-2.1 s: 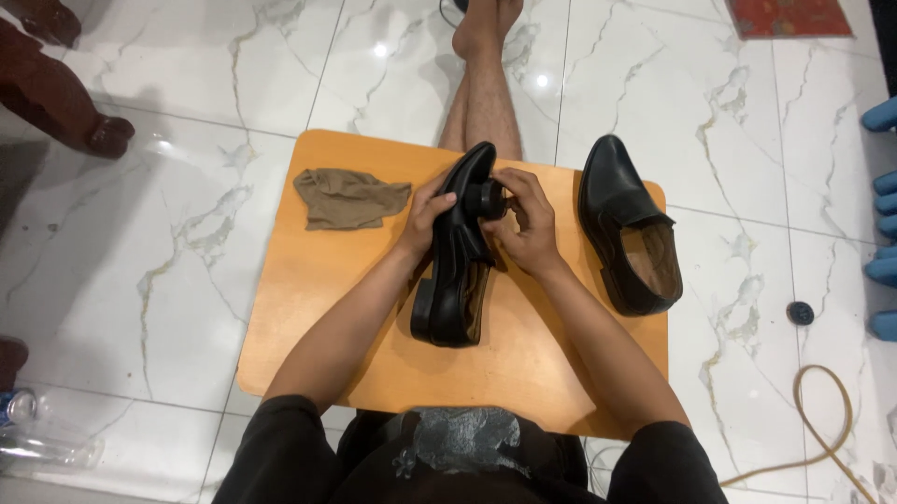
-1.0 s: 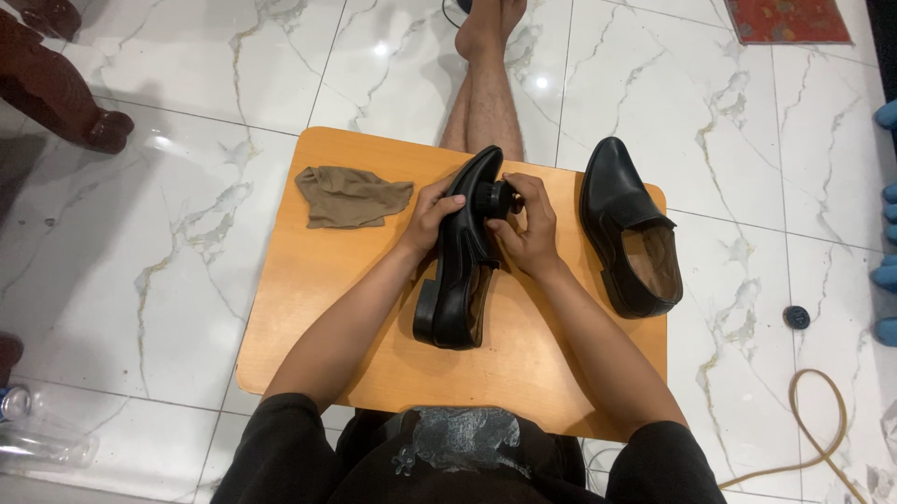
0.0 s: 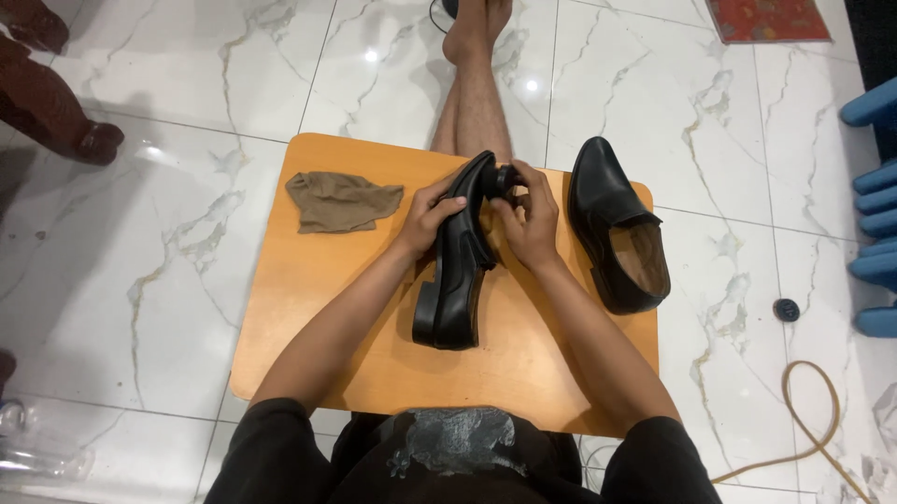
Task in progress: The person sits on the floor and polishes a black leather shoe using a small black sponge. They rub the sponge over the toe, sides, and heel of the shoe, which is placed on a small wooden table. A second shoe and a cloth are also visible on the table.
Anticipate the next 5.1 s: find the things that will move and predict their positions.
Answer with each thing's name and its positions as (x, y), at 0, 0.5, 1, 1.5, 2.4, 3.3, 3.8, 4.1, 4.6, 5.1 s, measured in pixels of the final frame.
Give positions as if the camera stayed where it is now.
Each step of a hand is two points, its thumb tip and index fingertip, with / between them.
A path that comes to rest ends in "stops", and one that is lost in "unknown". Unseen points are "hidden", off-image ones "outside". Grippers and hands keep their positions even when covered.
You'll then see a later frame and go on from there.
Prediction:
black leather shoe: (457, 252) (446, 255) (438, 265) stops
small black polishing sponge: (502, 182) (494, 192) (462, 233) (468, 229) (444, 262) (416, 335) (440, 284) (437, 297) (433, 295) (432, 312)
left hand: (463, 199)/(467, 166) (449, 189)/(468, 169) (460, 196)/(480, 173) stops
right hand: (493, 198)/(511, 161) (477, 208)/(494, 169) (460, 262)/(451, 209) (474, 257)/(453, 204) (453, 291)/(428, 245) (436, 361)/(406, 321) (454, 312)/(434, 268) (455, 328)/(429, 284) (447, 327)/(424, 283) (454, 340)/(423, 294)

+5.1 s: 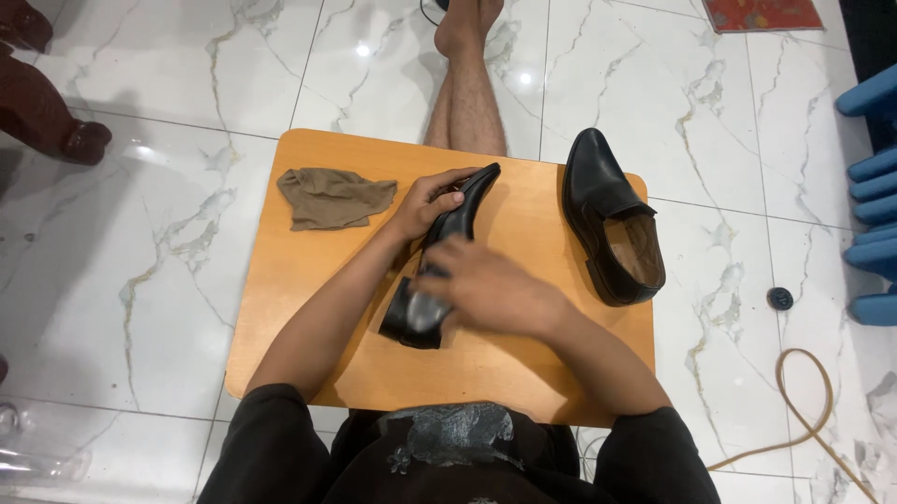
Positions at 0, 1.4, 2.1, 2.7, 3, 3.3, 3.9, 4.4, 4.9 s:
black leather shoe: (439, 256) (438, 256) (438, 255) (441, 252) (438, 252) (438, 250) (439, 247) (439, 234) (438, 244)
small black polishing sponge: (429, 304) (431, 293) (433, 285) (416, 316) (416, 308) (414, 304) (447, 230) (427, 265) (457, 211)
left hand: (461, 194)/(477, 169) (461, 195)/(477, 169) (462, 193)/(477, 167) (463, 192)/(480, 166) (459, 191)/(476, 166) (461, 190)/(476, 164) (450, 172)/(447, 146) (454, 171)/(449, 147) (442, 173)/(451, 140)
right hand: (451, 331)/(420, 285) (448, 323)/(422, 279) (449, 314)/(427, 272) (433, 338)/(401, 299) (436, 334)/(407, 293) (424, 331)/(399, 284) (434, 248)/(450, 207) (420, 290)/(425, 247) (443, 227)/(467, 193)

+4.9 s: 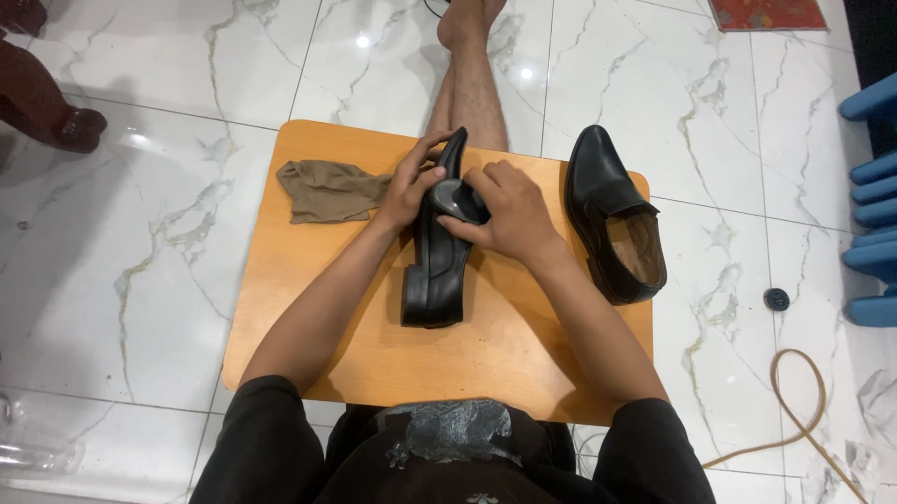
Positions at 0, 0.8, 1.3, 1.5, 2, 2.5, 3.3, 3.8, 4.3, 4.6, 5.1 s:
black leather shoe: (439, 237) (438, 240) (431, 237) (432, 238) (431, 237) (430, 233) (428, 226) (421, 227) (423, 221) stops
small black polishing sponge: (458, 203) (477, 189) (476, 169) (486, 156) (492, 154) (483, 157) (479, 158) (459, 170) (461, 175) (468, 168) (477, 164)
left hand: (443, 164)/(453, 131) (442, 164)/(464, 137) (438, 175)/(460, 137) (438, 175)/(463, 142) (435, 168)/(461, 143) (431, 164)/(455, 139) (428, 170)/(438, 158) (426, 169)/(439, 154) (426, 165)/(439, 156) (423, 175)/(435, 145) (418, 158)/(444, 156)
right hand: (444, 220)/(469, 185) (469, 204)/(478, 162) (468, 191)/(488, 148) (481, 178)/(501, 135) (488, 170)/(502, 134) (478, 176)/(497, 136) (470, 173)/(487, 133) (450, 192)/(456, 145) (454, 198)/(465, 146) (454, 189)/(482, 144) (462, 181)/(493, 177)

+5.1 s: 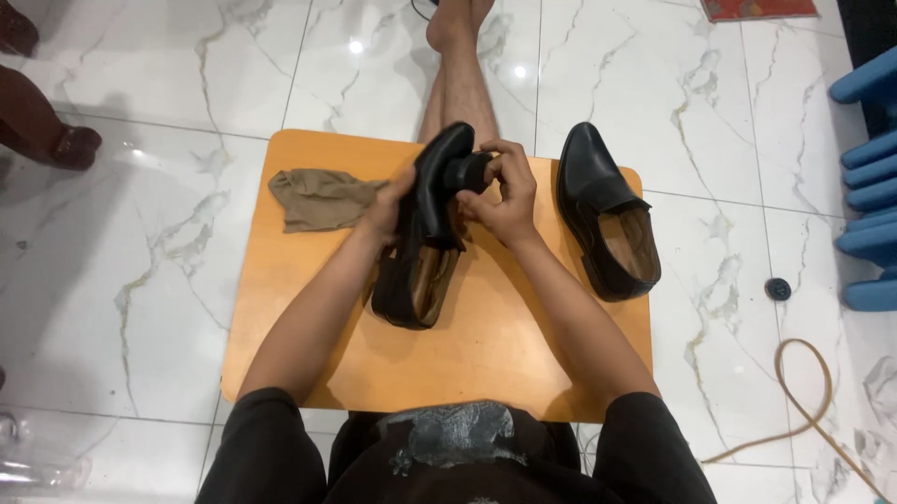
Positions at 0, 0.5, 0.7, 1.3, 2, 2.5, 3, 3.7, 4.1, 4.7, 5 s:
black leather shoe: (425, 227) (427, 226) (430, 225) (429, 223) (428, 221) (429, 223) (420, 192) (420, 195) (420, 199) (426, 196) (428, 194)
small black polishing sponge: (469, 172) (469, 179) (476, 172) (472, 174) (462, 194) (470, 176) (462, 179) (462, 188) (467, 179) (465, 167) (467, 167)
left hand: (412, 167)/(439, 164) (426, 187)/(437, 171) (429, 184)/(435, 179) (425, 184)/(433, 176) (427, 177)/(428, 180) (426, 182)/(431, 184) (413, 158)/(430, 145) (412, 163)/(429, 139) (402, 172)/(437, 153) (419, 162)/(430, 130) (415, 163)/(418, 136)
right hand: (455, 190)/(486, 184) (465, 198)/(487, 186) (468, 180)/(493, 180) (462, 185)/(491, 185) (453, 218)/(480, 200) (457, 191)/(488, 189) (457, 192)/(483, 189) (458, 203)/(481, 198) (465, 186)/(476, 184) (465, 181)/(481, 150) (464, 183)/(475, 134)

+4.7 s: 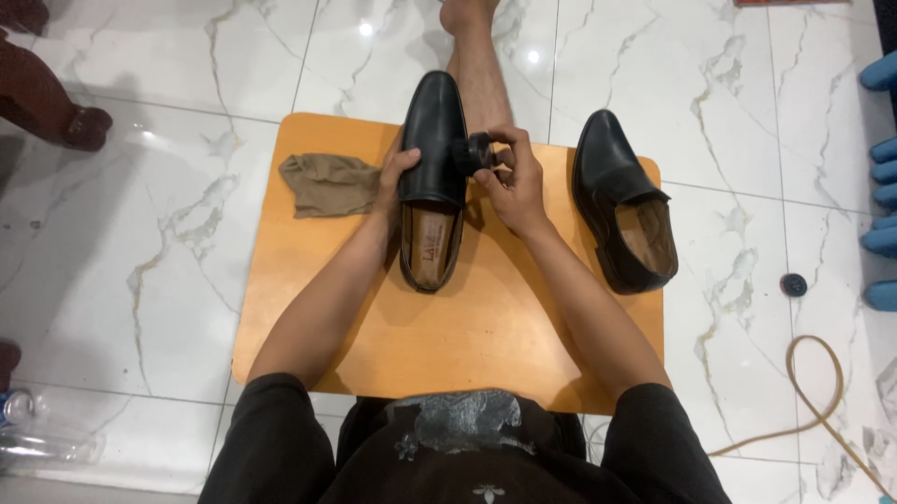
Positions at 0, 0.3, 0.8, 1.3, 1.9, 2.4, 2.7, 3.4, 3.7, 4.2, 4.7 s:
black leather shoe: (432, 183) (434, 182) (439, 189) (442, 198) (447, 212) (453, 221) (449, 230) (447, 224) (450, 233) stops
small black polishing sponge: (472, 154) (474, 154) (484, 143) (487, 141) (492, 142) (495, 144) (492, 143) (492, 130) (497, 138) stops
left hand: (425, 149)/(437, 116) (421, 150)/(425, 122) (426, 156)/(427, 119) (435, 166)/(435, 132) (448, 170)/(451, 136) (435, 172)/(451, 149) (436, 165)/(458, 142) (441, 167)/(465, 128) (455, 175)/(467, 135) stops
right hand: (472, 168)/(489, 136) (471, 171)/(483, 120) (492, 158)/(495, 124) (491, 154)/(499, 122) (483, 158)/(494, 123) (504, 149)/(503, 141) (492, 164)/(500, 137) (491, 149)/(503, 103) (484, 163)/(498, 127) (482, 164)/(504, 121) (481, 161)/(505, 108)

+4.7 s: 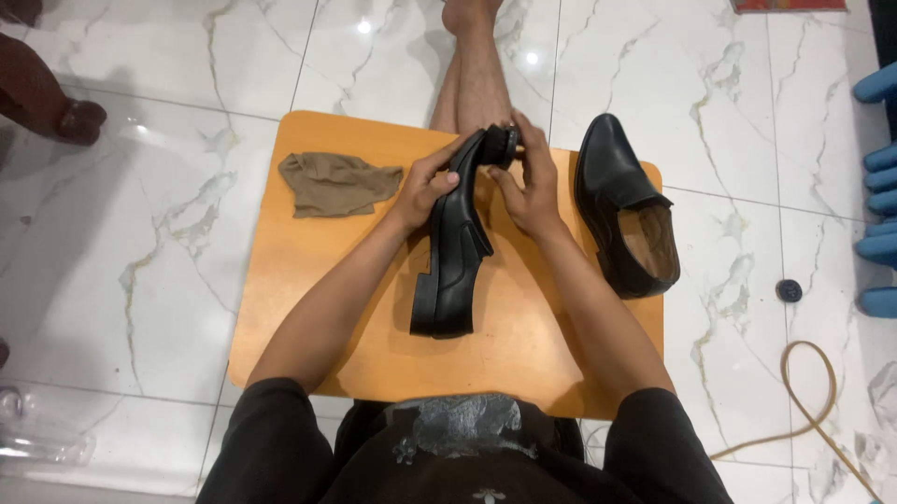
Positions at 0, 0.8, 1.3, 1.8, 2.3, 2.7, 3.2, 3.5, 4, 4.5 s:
black leather shoe: (454, 235) (453, 236) (457, 236) (458, 228) (459, 228) (457, 225) (447, 221) (439, 211) (435, 211) (433, 216)
small black polishing sponge: (500, 146) (492, 155) (488, 166) (487, 158) (481, 161) stops
left hand: (458, 175)/(471, 133) (455, 174)/(467, 136) (456, 173)/(468, 130) (450, 162)/(459, 121) (455, 159)/(457, 122) (451, 155)/(451, 118) (422, 157)/(439, 125) (411, 143)/(443, 132) (421, 147)/(438, 138) (409, 145)/(434, 143)
right hand: (488, 163)/(514, 111) (478, 177)/(505, 123) (475, 191)/(495, 133) (480, 175)/(492, 127) (477, 188)/(488, 128) (481, 185)/(487, 136) (476, 189)/(484, 137) (467, 187)/(479, 128) (474, 182)/(487, 128) (476, 184)/(486, 132)

